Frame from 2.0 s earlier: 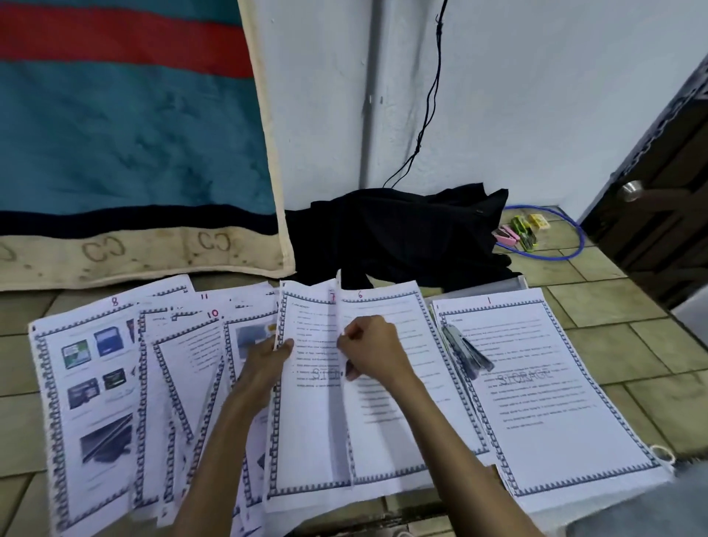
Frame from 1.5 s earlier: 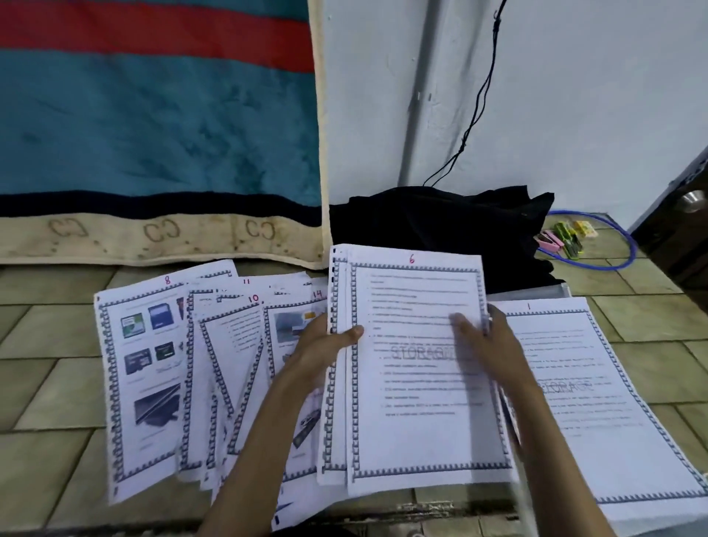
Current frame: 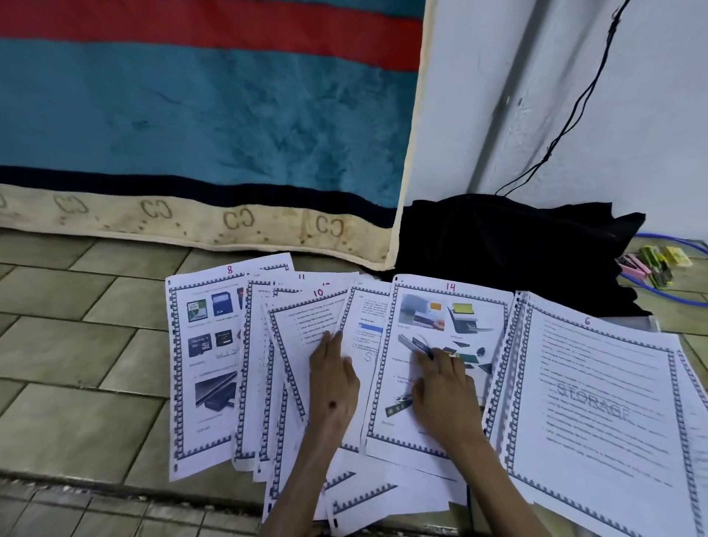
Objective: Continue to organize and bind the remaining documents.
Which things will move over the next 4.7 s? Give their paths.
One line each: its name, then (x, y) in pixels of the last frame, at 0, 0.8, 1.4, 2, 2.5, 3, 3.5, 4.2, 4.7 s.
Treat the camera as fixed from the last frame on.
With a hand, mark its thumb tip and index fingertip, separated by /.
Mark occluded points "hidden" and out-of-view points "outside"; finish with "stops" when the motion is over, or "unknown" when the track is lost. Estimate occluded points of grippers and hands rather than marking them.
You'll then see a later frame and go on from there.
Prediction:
mostly blank sheet numbered 10: (308, 349) (305, 331) (360, 377) (355, 378) (350, 372) (351, 377) (373, 363) (394, 364) (390, 375)
device picture sheet numbered 14: (437, 371) (406, 372) (456, 349) (422, 348) (424, 343) (425, 345) (419, 363) (433, 347) (434, 352)
blue table sheet numbered 12: (365, 338) (405, 334) (441, 330) (389, 351) (406, 352) (400, 359) hidden hidden hidden
blue picture sheet numbered 15: hidden hidden (379, 495) (379, 495) (379, 495) (379, 495) (379, 495) (351, 411) (382, 393)
left hand: (345, 352)/(336, 325) (336, 340)/(330, 311) (310, 334)/(303, 324) (317, 354)/(306, 352) (310, 349)/(301, 354) (305, 353)/(300, 359) (363, 330)/(367, 323) (298, 368)/(306, 340) (345, 321)/(359, 320)
right hand: (419, 381)/(420, 354) (318, 393)/(361, 336) (472, 385)/(464, 400) (413, 403)/(408, 423) (441, 398)/(437, 396) (420, 410)/(503, 359) (461, 378)/(454, 339) (415, 350)/(386, 340) (378, 363)/(372, 311)

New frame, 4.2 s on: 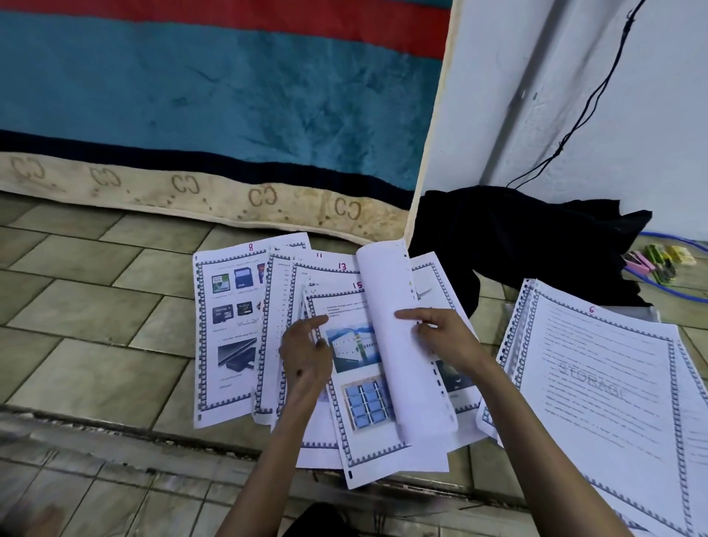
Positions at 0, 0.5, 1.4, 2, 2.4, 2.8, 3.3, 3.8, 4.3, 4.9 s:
text sheet numbered 6: (597, 396) (597, 396) (597, 396) (597, 396) (597, 396) (597, 396) (612, 397) (611, 399) (485, 375) (508, 352)
memory card picture sheet numbered 8: (230, 332) (230, 332) (230, 332) (230, 332) (240, 332) (261, 268) (389, 243) (421, 357) (389, 359) (411, 341)
monitor picture sheet numbered 9: hidden (361, 385) (358, 364) (351, 355) hidden hidden hidden hidden hidden hidden
mostly blank sheet numbered 10: (404, 338) (400, 346) (417, 334) (396, 346) (329, 284) stops
device picture sheet numbered 14: (442, 321) (443, 323) (434, 299) (422, 309) (398, 334) (410, 336) (381, 301) stops
blue picture sheet numbered 15: (363, 376) (394, 357) (416, 345) (395, 356) hidden hidden hidden hidden hidden hidden
left hand: (314, 336)/(322, 312) (361, 292)/(373, 294) (308, 299)/(299, 300) (285, 290)/(285, 302) (233, 318)/(208, 317) (237, 242)/(236, 241) (366, 209)/(369, 193) (393, 327)/(393, 317) (387, 295)/(413, 316) (451, 316)/(452, 300)
right hand: (425, 325)/(397, 314) (390, 333)/(386, 285) (412, 316)/(400, 298) (377, 323)/(365, 298) (309, 356)/(308, 319) (318, 346)/(313, 319) (490, 311)/(524, 307) (522, 312)/(524, 329) (420, 317)/(411, 303) (540, 335)/(547, 339)

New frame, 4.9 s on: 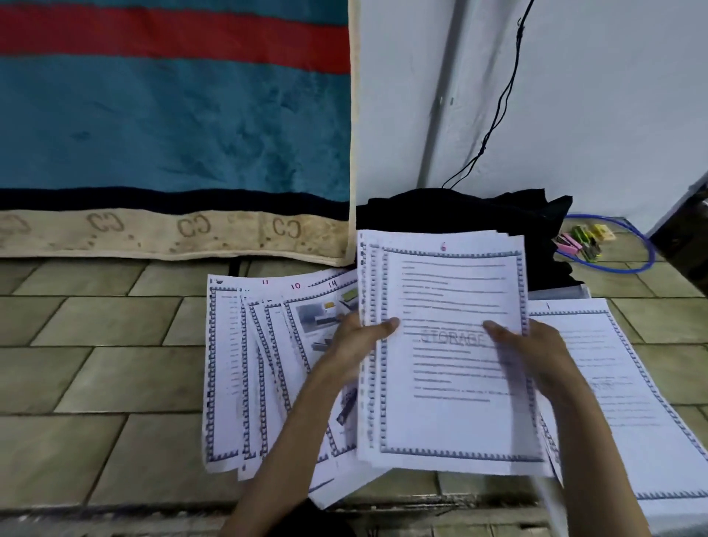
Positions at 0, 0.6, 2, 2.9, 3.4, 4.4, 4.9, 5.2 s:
text sheet numbered 6: (454, 352) (530, 377) (544, 365) stops
mostly blank sheet numbered 10: (271, 310) (271, 310) (263, 319) (281, 347) (281, 345) (335, 358) stops
device picture sheet numbered 14: (321, 332) (361, 356) (375, 356) (381, 362) (382, 360) (398, 352) stops
blue table sheet numbered 12: hidden hidden (280, 320) (291, 337) (292, 335) hidden hidden hidden
blue picture sheet numbered 15: hidden hidden hidden hidden hidden (302, 384) (341, 368) (342, 371)
left hand: (398, 324)/(398, 308) (376, 356)/(361, 323) (244, 350)/(281, 333) (254, 345)/(253, 331) (255, 341)/(257, 326) (266, 334)/(267, 333) (254, 337)/(238, 332) (273, 344)/(262, 342)
right hand: (485, 329)/(492, 331) (546, 332)/(576, 305) (288, 347)/(286, 358) (337, 338)/(329, 313) (337, 336)/(314, 321) (343, 316)/(340, 328) (341, 323)/(329, 319) (343, 323)/(328, 317)

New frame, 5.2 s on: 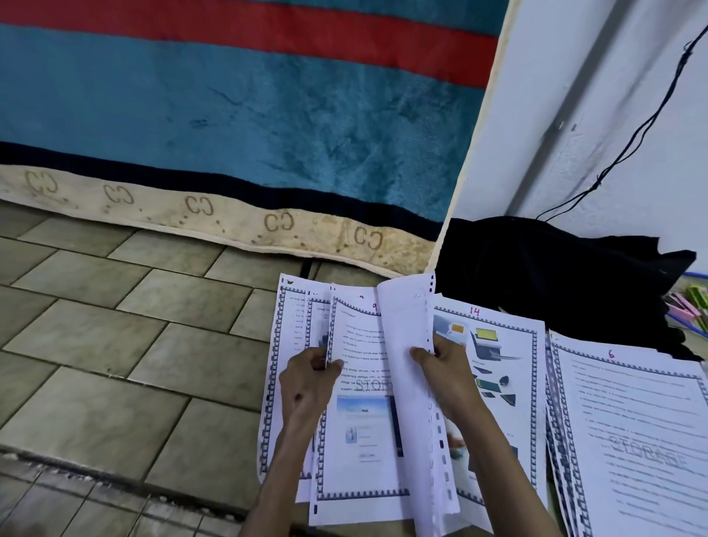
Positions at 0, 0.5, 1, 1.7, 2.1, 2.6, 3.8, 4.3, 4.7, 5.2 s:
text sheet numbered 6: (639, 445) (639, 445) (639, 445) (651, 468) (653, 474) (536, 459) (641, 473) (648, 472) stops
monitor picture sheet numbered 9: (360, 404) (319, 368) (288, 355) (472, 344) (438, 420) (433, 420) hidden hidden hidden hidden
mostly blank sheet numbered 10: (414, 399) (390, 355) (339, 327) (339, 327) (339, 327) (339, 327) (339, 327) (322, 338) (315, 364) (303, 358)
device picture sheet numbered 14: (487, 404) (476, 412) (462, 410) (487, 324) (487, 324) (487, 324) (455, 445) (455, 436) stops
blue table sheet numbered 12: hidden hidden (366, 413) (384, 393) (395, 381) (395, 381) (395, 381) (383, 402) (378, 412) (389, 455)
left hand: (338, 358)/(326, 352) (275, 340)/(287, 345) (262, 326)/(263, 319) (424, 290)/(439, 276) (404, 378)/(406, 362) (417, 357)/(409, 361) (460, 395)/(437, 352) (304, 333)/(287, 323) (312, 338)/(310, 344) (261, 312)/(264, 316)
right hand: (416, 351)/(403, 343) (409, 320)/(425, 298) (348, 392)/(351, 349) (555, 433)/(573, 395) (566, 432)/(571, 409) (527, 385)/(522, 397) (704, 461)/outside (348, 405)/(341, 366) (349, 407)/(342, 362) (343, 407)/(335, 359)

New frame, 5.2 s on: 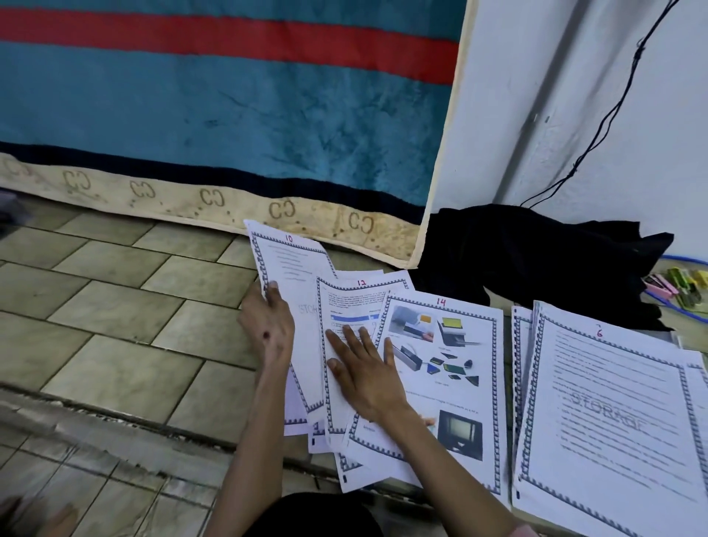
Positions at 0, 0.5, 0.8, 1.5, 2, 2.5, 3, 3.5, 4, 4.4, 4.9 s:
text sheet numbered 6: (611, 426) (611, 426) (620, 427) (525, 422) (438, 397) (484, 263) (463, 325) (460, 369) (465, 365) (456, 379) (473, 353)
monitor picture sheet numbered 9: hidden hidden hidden hidden hidden hidden hidden hidden hidden (427, 272) (386, 287)
mostly blank sheet numbered 10: (297, 310) (287, 257) (379, 281) (412, 381) (399, 291) (381, 159) (383, 216) (384, 252) hidden hidden hidden
device picture sheet numbered 14: (434, 387) (440, 384) (343, 311) stops
blue table sheet numbered 12: (348, 349) (386, 337) (386, 337) (386, 337) (386, 337) hidden hidden hidden hidden hidden hidden
left hand: (264, 281)/(267, 286) (272, 181)/(275, 183) (349, 209)/(359, 206) (386, 320)/(387, 326) (406, 353)/(400, 323) (439, 265)/(426, 235) (392, 312)/(391, 305) (388, 336)/(386, 319) (372, 303)/(374, 282) (375, 308)/(379, 304) (367, 300)/(364, 300)
right hand: (334, 361)/(330, 327) (391, 332)/(380, 322) (507, 349)/(549, 340) (481, 329)/(477, 347) (483, 359)/(511, 356) (538, 281)/(549, 269) (513, 338)/(507, 333) (493, 366)/(503, 349) (502, 366)/(499, 358) (495, 378)/(503, 361) (508, 368)/(511, 357)

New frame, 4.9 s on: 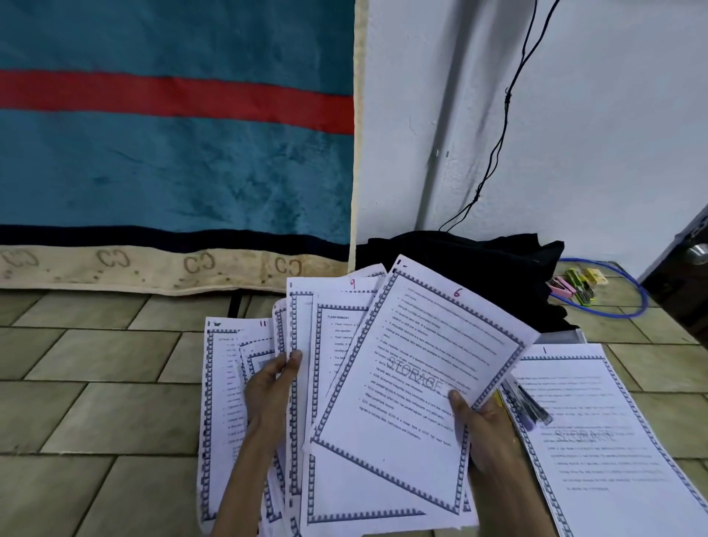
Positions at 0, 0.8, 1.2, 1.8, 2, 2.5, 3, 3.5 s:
text sheet numbered 6: (415, 385) (398, 418) (404, 405) (395, 404) (414, 398) (420, 418) (419, 423) (419, 436)
memory card picture sheet numbered 8: hidden hidden hidden (315, 327) (316, 376) (317, 395) (310, 395) (333, 317)
monitor picture sheet numbered 9: (321, 332) (307, 331) hidden hidden hidden (311, 292) hidden hidden
mostly blank sheet numbered 10: hidden hidden hidden hidden hidden hidden (305, 287) (295, 298)
left hand: (301, 351)/(299, 350) (310, 351)/(316, 361) (309, 353)/(287, 323) (328, 357)/(321, 354) (304, 348)/(309, 347) (312, 364)/(314, 358) (312, 364)/(308, 360) (307, 366)/(301, 359)
right hand: (448, 395)/(450, 382) (437, 395)/(437, 383) (449, 390)/(447, 374) (439, 390)/(439, 380) (461, 388)/(458, 378) (460, 400)/(463, 384) (456, 405)/(455, 382) (453, 430)/(449, 379)

